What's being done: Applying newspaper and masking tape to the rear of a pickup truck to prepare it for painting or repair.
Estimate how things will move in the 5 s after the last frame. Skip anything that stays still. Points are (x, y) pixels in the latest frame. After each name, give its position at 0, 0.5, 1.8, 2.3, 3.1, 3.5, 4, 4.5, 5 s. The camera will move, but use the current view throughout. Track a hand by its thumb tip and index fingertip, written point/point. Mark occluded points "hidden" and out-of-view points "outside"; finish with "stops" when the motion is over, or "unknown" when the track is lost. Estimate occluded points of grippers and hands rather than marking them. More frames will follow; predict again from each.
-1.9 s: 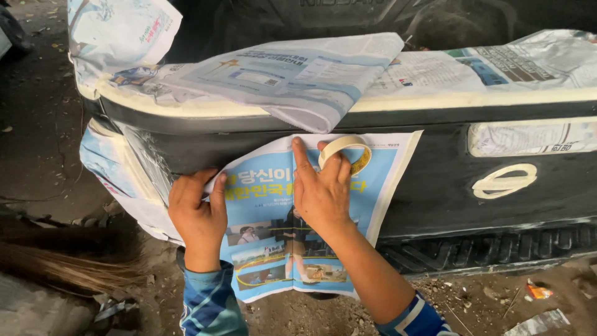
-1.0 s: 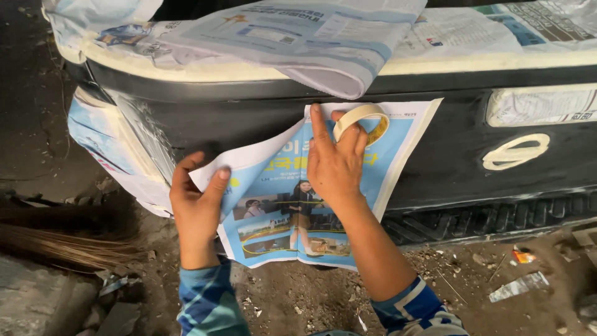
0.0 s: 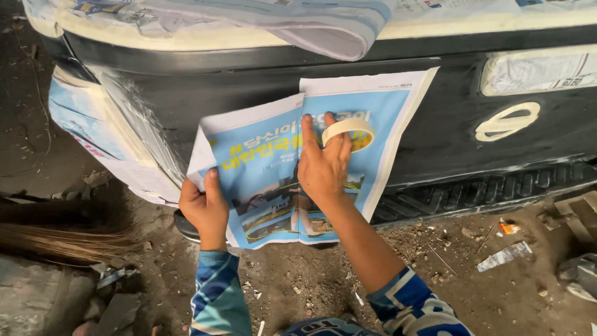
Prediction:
blue printed newspaper sheet: (257, 173) (250, 173) (244, 158) (245, 170) (233, 156) (236, 156) (238, 196) (254, 207) (257, 210)
roll of masking tape: (348, 135) (347, 138) (347, 160) (350, 160) (350, 176) (349, 179) (347, 180) (345, 186) (344, 186)
left hand: (212, 172)/(210, 168) (229, 189)/(224, 181) (252, 223)/(251, 214) (253, 225)/(243, 211) (249, 223)/(247, 213) (235, 207)/(240, 206) (247, 229)/(245, 220) (245, 221)/(248, 217) (255, 237)/(249, 225)
right hand: (306, 146)/(305, 118) (306, 147)/(303, 120) (310, 164)/(313, 142) (314, 166)/(315, 143) (314, 186)/(320, 162) (307, 186)/(320, 162) (307, 189)/(318, 165) (305, 196)/(317, 172) (303, 198)/(315, 173)

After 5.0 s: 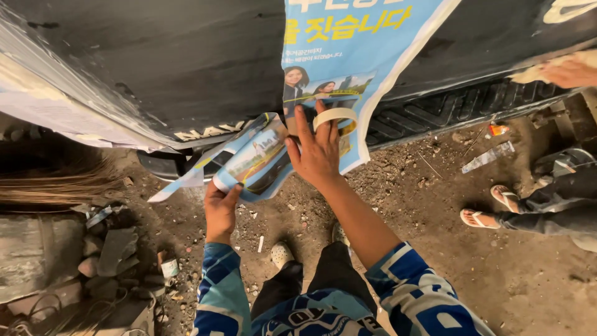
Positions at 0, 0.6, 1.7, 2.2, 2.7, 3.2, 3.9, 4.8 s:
blue printed newspaper sheet: (238, 157) (239, 163) (243, 156) (231, 180) (250, 231) (245, 295) (157, 327) (294, 126)
roll of masking tape: (335, 121) (336, 128) (350, 127) (340, 126) (314, 190) (304, 217) (234, 238) (354, 160)
left hand: (239, 187)/(231, 174) (226, 186)/(231, 182) (239, 183)/(239, 183) (232, 203)/(224, 209) (229, 255)/(236, 251) (233, 262)/(226, 249) (124, 304)/(139, 287) (344, 19)/(340, 13)
right hand: (288, 139)/(298, 109) (287, 147)/(303, 113) (299, 155)/(315, 121) (298, 169)/(304, 123) (288, 209)/(293, 182) (290, 230)/(287, 213) (235, 302)/(238, 284) (330, 172)/(330, 173)

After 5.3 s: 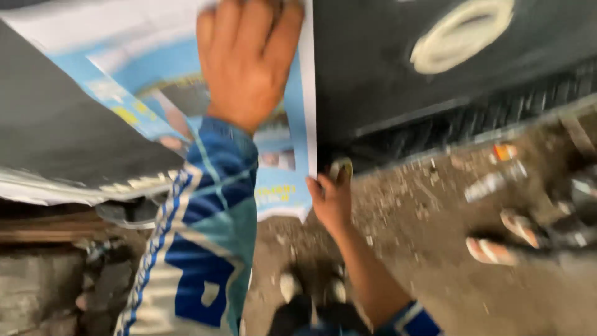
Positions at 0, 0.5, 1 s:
blue printed newspaper sheet: (247, 126) (225, 120) (192, 110)
roll of masking tape: (341, 172) (327, 119) (278, 66)
right hand: (311, 180)/(316, 176) (333, 143)/(339, 123) (263, 99)/(273, 62)

